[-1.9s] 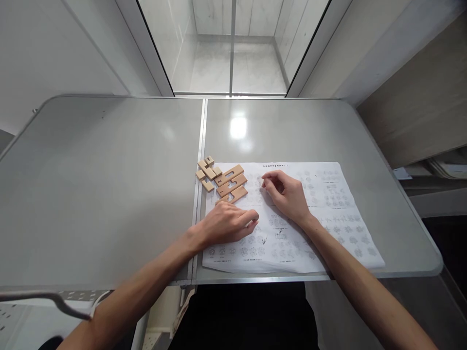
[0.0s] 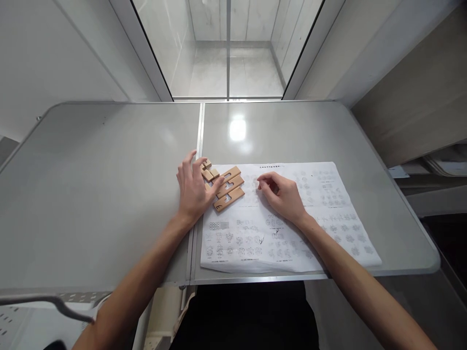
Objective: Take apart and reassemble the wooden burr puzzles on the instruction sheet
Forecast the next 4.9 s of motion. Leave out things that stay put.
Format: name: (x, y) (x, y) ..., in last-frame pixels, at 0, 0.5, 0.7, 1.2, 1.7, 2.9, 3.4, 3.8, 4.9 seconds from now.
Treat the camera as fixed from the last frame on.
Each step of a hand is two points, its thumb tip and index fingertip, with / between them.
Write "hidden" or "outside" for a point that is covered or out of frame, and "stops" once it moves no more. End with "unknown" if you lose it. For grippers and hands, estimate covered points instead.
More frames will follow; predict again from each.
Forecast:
notched wooden block marked 1: hidden (200, 175) (200, 175) (197, 173) hidden (259, 224) (267, 217) (265, 230) (255, 256)
notched wooden block marked 2: (207, 174) (206, 171) (206, 171) (203, 170) (256, 215) (273, 228) stops
notched wooden block marked 3: (212, 169) (212, 168) (213, 167) (211, 167) (269, 215) (289, 227) (306, 226) (296, 236) (278, 275)
left hand: (221, 178)/(208, 161) (217, 176)/(202, 158) (217, 175)/(203, 158) (214, 173)/(197, 154) (267, 225)/(258, 193) (266, 250)/(268, 210) (268, 241)/(280, 205) (266, 257)/(281, 219) (252, 294)/(272, 259)
right hand: (263, 183)/(259, 184) (263, 183)/(259, 184) (263, 183)/(258, 184) (263, 184)/(258, 184) (277, 196)/(274, 191) (284, 240)/(283, 235) (292, 244)/(305, 214) (289, 257)/(283, 217) (287, 280)/(259, 280)

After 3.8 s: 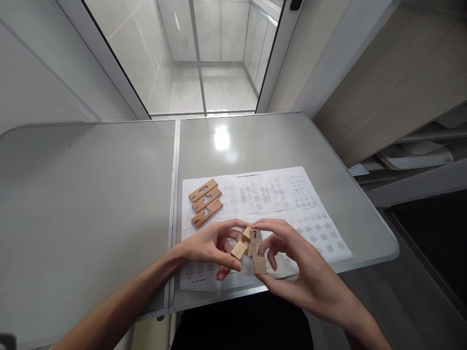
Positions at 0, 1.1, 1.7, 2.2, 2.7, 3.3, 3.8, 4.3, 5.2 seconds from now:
notched wooden block marked 1: (242, 244) (234, 274) (240, 256) (245, 243) (246, 241) (246, 242) (246, 242) (247, 248) (258, 239)
notched wooden block marked 3: (257, 251) (246, 283) (246, 261) (242, 255) (242, 257) (239, 255) (237, 255) (239, 256) (245, 240)
left hand: (241, 274)/(258, 230) (230, 317)/(251, 274) (233, 298)/(254, 261) (245, 290)/(257, 234) (241, 287)/(255, 232) (241, 287)/(254, 232) (241, 289)/(254, 238) (242, 291)/(260, 235) (248, 250)/(245, 246)
right hand: (265, 271)/(252, 230) (262, 296)/(233, 301) (248, 298)/(214, 293) (260, 263)/(260, 259) (254, 252)/(246, 280) (245, 264)/(250, 279) (243, 264)/(250, 279) (244, 267)/(251, 279) (250, 255)/(252, 261)

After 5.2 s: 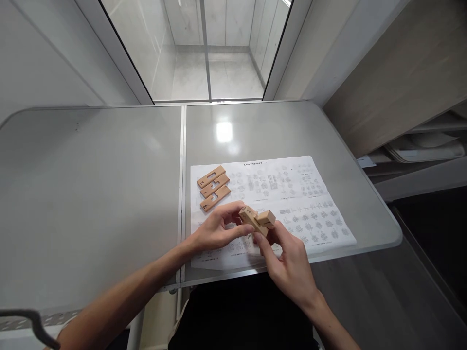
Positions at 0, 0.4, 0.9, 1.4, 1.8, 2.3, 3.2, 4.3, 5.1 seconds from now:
notched wooden block marked 1: (266, 220) (264, 219) (265, 220) (266, 221) (266, 219) (246, 210) (243, 216) (249, 227) (249, 234)
notched wooden block marked 3: (253, 221) (252, 221) (252, 222) (253, 221) (253, 220) (238, 199) (245, 203) (245, 219) (245, 224)
left hand: (256, 229)/(253, 226) (255, 228)/(252, 226) (254, 230)/(252, 228) (256, 230)/(255, 227) (256, 227)/(256, 225) (242, 198)/(240, 212) (244, 199)/(247, 202) (260, 245)/(260, 211) (254, 246)/(260, 221)
right hand: (258, 234)/(259, 240) (257, 235)/(258, 240) (258, 234)/(255, 236) (257, 234)/(255, 235) (254, 234)/(256, 238) (261, 236)/(263, 219) (266, 230)/(264, 230) (268, 232)/(262, 224) (261, 237)/(247, 229)

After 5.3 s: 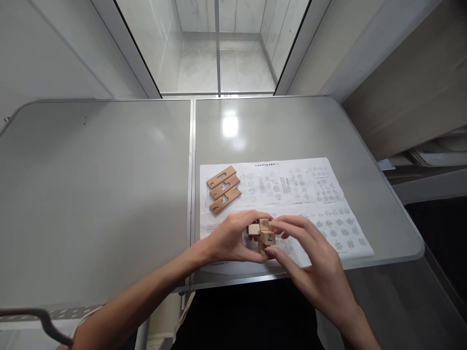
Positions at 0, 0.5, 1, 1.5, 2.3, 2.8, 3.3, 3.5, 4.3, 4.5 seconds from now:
notched wooden block marked 1: (263, 242) (263, 250) (265, 251) (295, 204) (323, 171) (325, 171) (328, 170) stops
notched wooden block marked 2: (269, 238) (265, 238) (268, 248) (297, 200) (323, 167) (325, 168) (328, 165) stops
notched wooden block marked 3: (258, 229) (269, 235) (258, 242) (292, 199) (323, 169) (324, 170) (330, 168) stops
flat wooden slat with oval slot: (221, 176) (221, 176) (221, 176) (221, 176) (224, 173) (228, 175) (249, 193) (254, 201) (251, 205) (251, 204)
flat wooden slat with side notch: (225, 187) (225, 187) (225, 187) (225, 187) (228, 182) (232, 183) (250, 202) (256, 211) (253, 215) (253, 215)
flat wooden slat marked 3: (225, 200) (225, 200) (225, 200) (225, 200) (229, 195) (231, 197) (245, 217) (252, 226) (245, 230) (245, 230)
left hand: (272, 257)/(276, 225) (274, 284)/(284, 231) (275, 271)/(281, 231) (266, 234)/(270, 201) (237, 197)/(228, 172) (237, 198)/(233, 172) (253, 223)/(255, 187) (257, 220)/(259, 194) (249, 205)/(239, 203) (251, 206)/(241, 207)
right hand: (277, 244)/(270, 229) (276, 243)/(275, 248) (274, 235)/(285, 264) (306, 203)/(306, 230) (332, 169)/(328, 194) (335, 168)/(331, 193) (316, 192)/(321, 215) (287, 215)/(289, 225) (254, 233)/(256, 229) (257, 233)/(257, 230)

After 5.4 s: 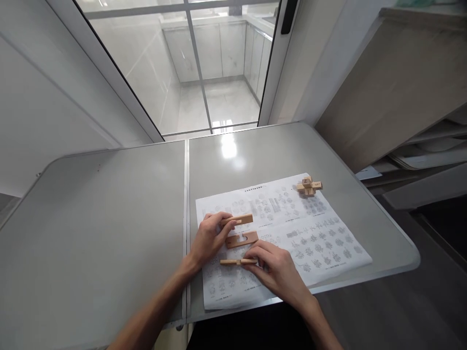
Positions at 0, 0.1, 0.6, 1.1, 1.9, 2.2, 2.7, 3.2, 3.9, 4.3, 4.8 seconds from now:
flat wooden slat with oval slot: (239, 221) (239, 221) (227, 214) (233, 214) (239, 215) (246, 217) (259, 223) (264, 228) (275, 224) (278, 229) (278, 233)
flat wooden slat with side notch: (242, 239) (242, 239) (242, 239) (242, 239) (242, 239) (242, 239) (242, 239) (242, 239) (242, 239) (243, 240) (227, 235)
flat wooden slat marked 3: (239, 262) (239, 263) (250, 220) (249, 226) (251, 226) (251, 226) (250, 220) (254, 223) (268, 217) (269, 220) (268, 225)
left hand: (235, 222)/(234, 224) (235, 222)/(233, 224) (226, 214)/(229, 216) (232, 224)/(235, 211) (234, 232)/(236, 208) (240, 236)/(244, 211) (249, 240)/(257, 217) (249, 242)/(258, 227) (244, 239)/(243, 220) (238, 242)/(234, 238) (220, 230)/(215, 230)
right hand: (245, 261)/(248, 266) (246, 261)/(249, 267) (252, 224)/(251, 233) (260, 230)/(252, 238) (259, 227)/(250, 236) (260, 227)/(253, 238) (259, 228)/(259, 246) (258, 235)/(258, 252) (275, 225)/(268, 238) (279, 232)/(273, 244) (280, 235)/(273, 247)

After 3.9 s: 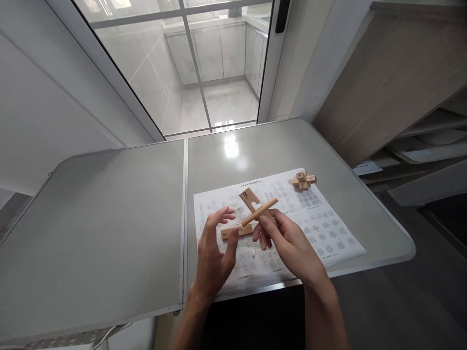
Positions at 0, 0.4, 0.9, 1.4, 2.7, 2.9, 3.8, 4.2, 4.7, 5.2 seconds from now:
flat wooden slat with oval slot: (260, 212) (262, 217) (261, 220) (238, 231) (234, 233) (237, 224) (252, 207) (257, 201) (259, 199) (251, 203)
flat wooden slat with side notch: (237, 231) (237, 232) (219, 225) (224, 231) (234, 236) (240, 233) (253, 219) (258, 212) (260, 210) (249, 220)
flat wooden slat marked 3: (255, 206) (256, 210) (255, 214) (248, 234) (243, 234) (246, 228) (244, 219) (244, 216) stops
left hand: (233, 228)/(231, 209) (232, 235)/(228, 231) (212, 220)/(208, 221) (221, 205)/(215, 208) (242, 205)/(231, 215) (239, 208)/(240, 212) (256, 233)/(245, 194) (262, 230)/(261, 236) (267, 225)/(271, 228) (265, 243)/(243, 192)
right hand: (261, 214)/(256, 227) (265, 221)/(261, 233) (266, 223)/(261, 235) (242, 238)/(238, 246) (243, 238)/(237, 243) (249, 232)/(245, 238) (266, 218)/(266, 228) (267, 214)/(266, 225) (267, 213)/(267, 223) (265, 215)/(259, 224)

